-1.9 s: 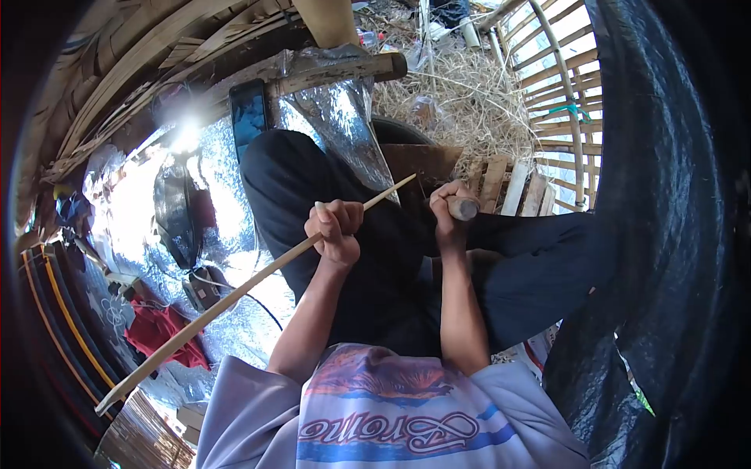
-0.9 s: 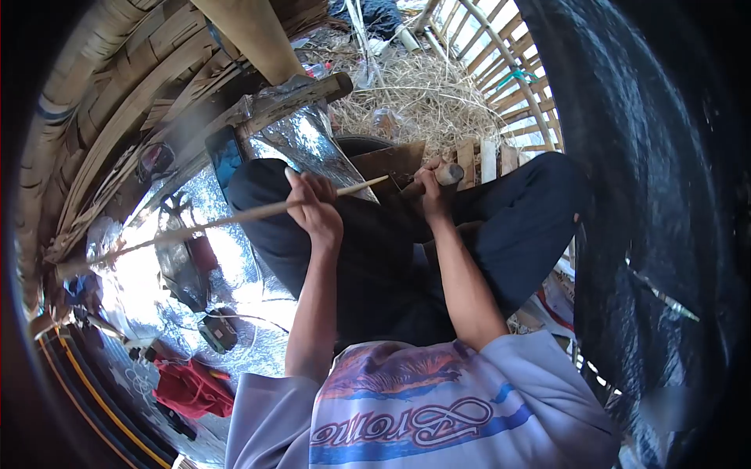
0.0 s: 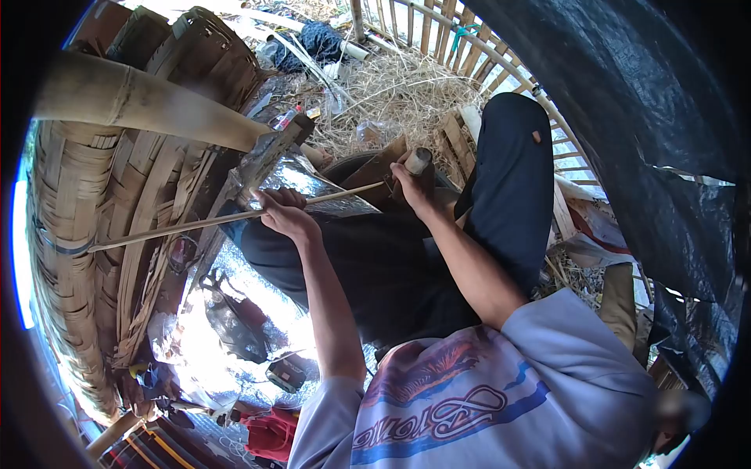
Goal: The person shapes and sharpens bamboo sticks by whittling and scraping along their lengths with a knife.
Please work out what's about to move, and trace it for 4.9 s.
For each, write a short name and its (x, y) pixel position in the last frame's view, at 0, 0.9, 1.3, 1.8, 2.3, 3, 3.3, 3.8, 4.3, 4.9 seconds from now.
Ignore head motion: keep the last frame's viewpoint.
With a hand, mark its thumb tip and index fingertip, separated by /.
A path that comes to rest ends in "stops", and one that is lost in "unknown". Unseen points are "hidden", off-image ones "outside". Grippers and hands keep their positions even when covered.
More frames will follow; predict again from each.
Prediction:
thin bamboo stick: (241, 217) (251, 223) (250, 223) (246, 225) (244, 229) (255, 227) (256, 228) (254, 233) (263, 240) (273, 259)
wooden-handled knife: (408, 171) (410, 169) (418, 171) (418, 148) (393, 151) (403, 146) (405, 157) (401, 156) (397, 164) (417, 158)
left hand: (252, 193)/(277, 208) (247, 228)/(278, 213) (248, 219)/(278, 216) (255, 216)/(282, 214) (268, 214)/(293, 213) (279, 211)/(304, 210) (282, 209)/(306, 207) (277, 217)/(303, 212) (292, 221)/(316, 217) (294, 221)/(316, 232)
right hand: (393, 164)/(396, 168) (393, 160)/(400, 165) (412, 151)/(414, 160) (404, 118)/(410, 131) (371, 137)/(381, 141) (384, 139)/(391, 145) (385, 148)/(394, 155) (381, 148)/(393, 157) (372, 160)/(386, 166) (418, 126)/(422, 128)

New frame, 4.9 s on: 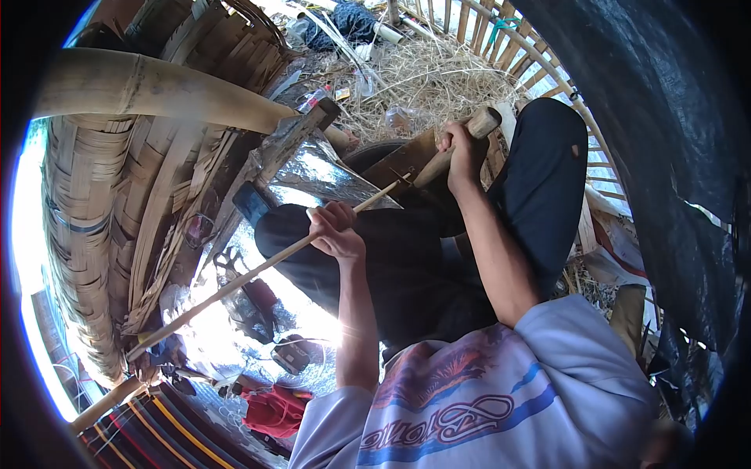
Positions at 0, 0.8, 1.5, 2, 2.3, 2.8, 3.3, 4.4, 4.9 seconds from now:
thin bamboo stick: (284, 254) (301, 287) (356, 291) (356, 283) (355, 285) (361, 290) (362, 282) (373, 286) (375, 282)
wooden-handled knife: (444, 158) (448, 160) (448, 200) (443, 191) (441, 184) (433, 181) (428, 178) (430, 211) (428, 203)
left hand: (307, 219)/(330, 229) (269, 321)/(304, 290) (344, 373)/(357, 316) (349, 362)/(368, 311) (346, 365)/(365, 311) (359, 363)/(375, 316) (362, 365)/(375, 313) (367, 308)/(386, 299) (374, 310)/(389, 300)
right hand: (447, 125)/(451, 128) (439, 130)/(448, 137) (447, 183)/(462, 187) (439, 183)/(450, 190) (429, 175)/(441, 181) (418, 175)/(432, 182) (411, 179)/(422, 186) (438, 216)/(450, 211) (431, 210)/(446, 207)

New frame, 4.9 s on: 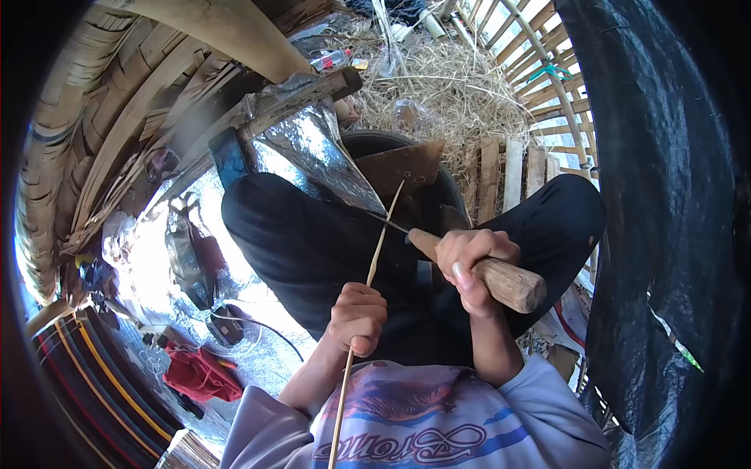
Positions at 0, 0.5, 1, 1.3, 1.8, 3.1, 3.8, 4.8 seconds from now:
thin bamboo stick: (360, 315) (358, 322) (356, 323) (348, 320) (357, 324) (282, 308) (245, 265) (227, 242)
wooden-handled knife: (453, 259) (450, 251) (444, 241) (437, 237) (434, 224) (461, 210) (462, 290) (442, 252)
left hand: (358, 352)/(366, 333) (354, 355)/(365, 335) (358, 349)/(364, 330) (343, 347)/(357, 330) (354, 351)/(366, 332) (262, 301)/(296, 297) (235, 243)/(273, 251) (237, 216)/(279, 231)
right hand: (456, 270)/(469, 270) (444, 256)/(460, 258) (438, 243)/(451, 243) (422, 232)/(435, 237) (422, 214)/(434, 225) (513, 176)/(503, 191) (485, 302)/(492, 286) (458, 237)/(454, 244)

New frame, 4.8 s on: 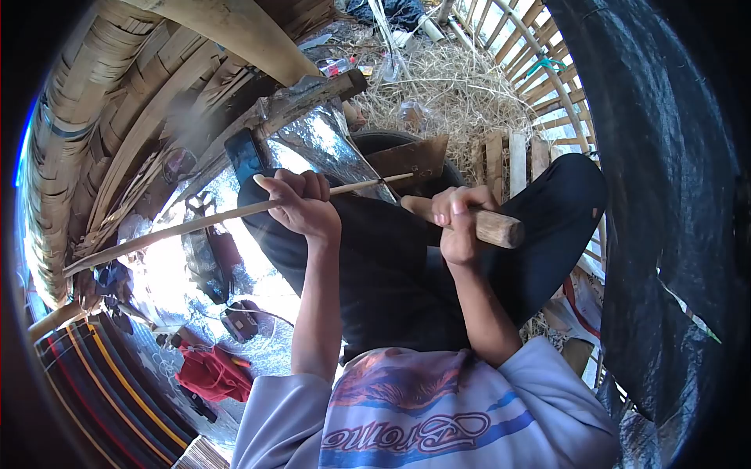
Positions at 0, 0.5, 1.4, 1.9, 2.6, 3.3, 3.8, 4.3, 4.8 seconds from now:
thin bamboo stick: (246, 211) (248, 188) (253, 147) (257, 123) (248, 165) (293, 276) (304, 291) (299, 264) (270, 183)
wooden-handled knife: (444, 215) (452, 179) (448, 153) (447, 150) (451, 158) (460, 163) (461, 160) (466, 161) (481, 172)
left hand: (257, 186)/(294, 204) (265, 163)/(297, 185) unknown
right hand: (457, 199)/(455, 208) (458, 151)/(460, 165) (447, 120)/(453, 133) (439, 121)/(446, 137) (443, 138)/(442, 147) (458, 141)/(455, 155) (456, 142)/(455, 153) (459, 140)/(459, 149) (475, 140)/(479, 154)

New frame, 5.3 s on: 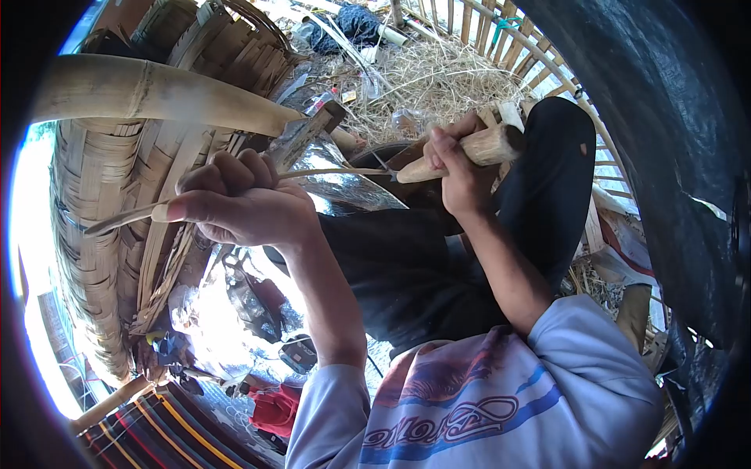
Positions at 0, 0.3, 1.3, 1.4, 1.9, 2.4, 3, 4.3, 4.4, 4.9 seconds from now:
thin bamboo stick: (252, 181) (243, 180) (243, 179) (244, 184) (249, 203) (255, 228) (254, 204) (258, 260) stops
wooden-handled knife: (444, 161) (441, 160) (429, 159) (430, 158) (433, 162) (433, 160) (427, 164) (426, 171) (427, 175) (435, 169)
right hand: (433, 131)/(449, 142) (435, 130)/(449, 139) (417, 137)/(427, 153) (415, 145)/(427, 161) (423, 143)/(435, 154) (432, 136)/(445, 146) (415, 146)/(425, 158) (409, 158)/(421, 167) (416, 161)/(428, 172) (428, 148)/(437, 160)

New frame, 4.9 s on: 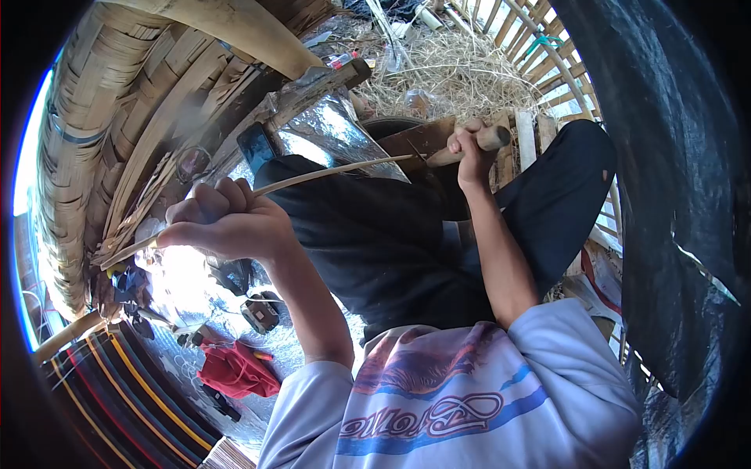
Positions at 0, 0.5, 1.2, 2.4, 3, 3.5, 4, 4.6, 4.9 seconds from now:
thin bamboo stick: (258, 192) (263, 171) (270, 148) (297, 61) (266, 133) (253, 136) (252, 147) (255, 156) (259, 165)
left hand: (153, 243)/(205, 224) (267, 166)/(299, 165) (280, 152)/(314, 151) (342, 74)/(353, 89) (300, 127)/(319, 138) (306, 129)/(320, 142) (297, 138)/(313, 148) (295, 142)/(313, 151) (303, 160)/(320, 167)
right hand: (458, 128)/(462, 142) (438, 135)/(443, 141) (431, 133)/(439, 136) (460, 127)/(462, 134) (445, 116)/(450, 126) (440, 134)/(443, 142) (467, 120)/(468, 126) (442, 127)/(446, 136) (440, 140)/(445, 147)

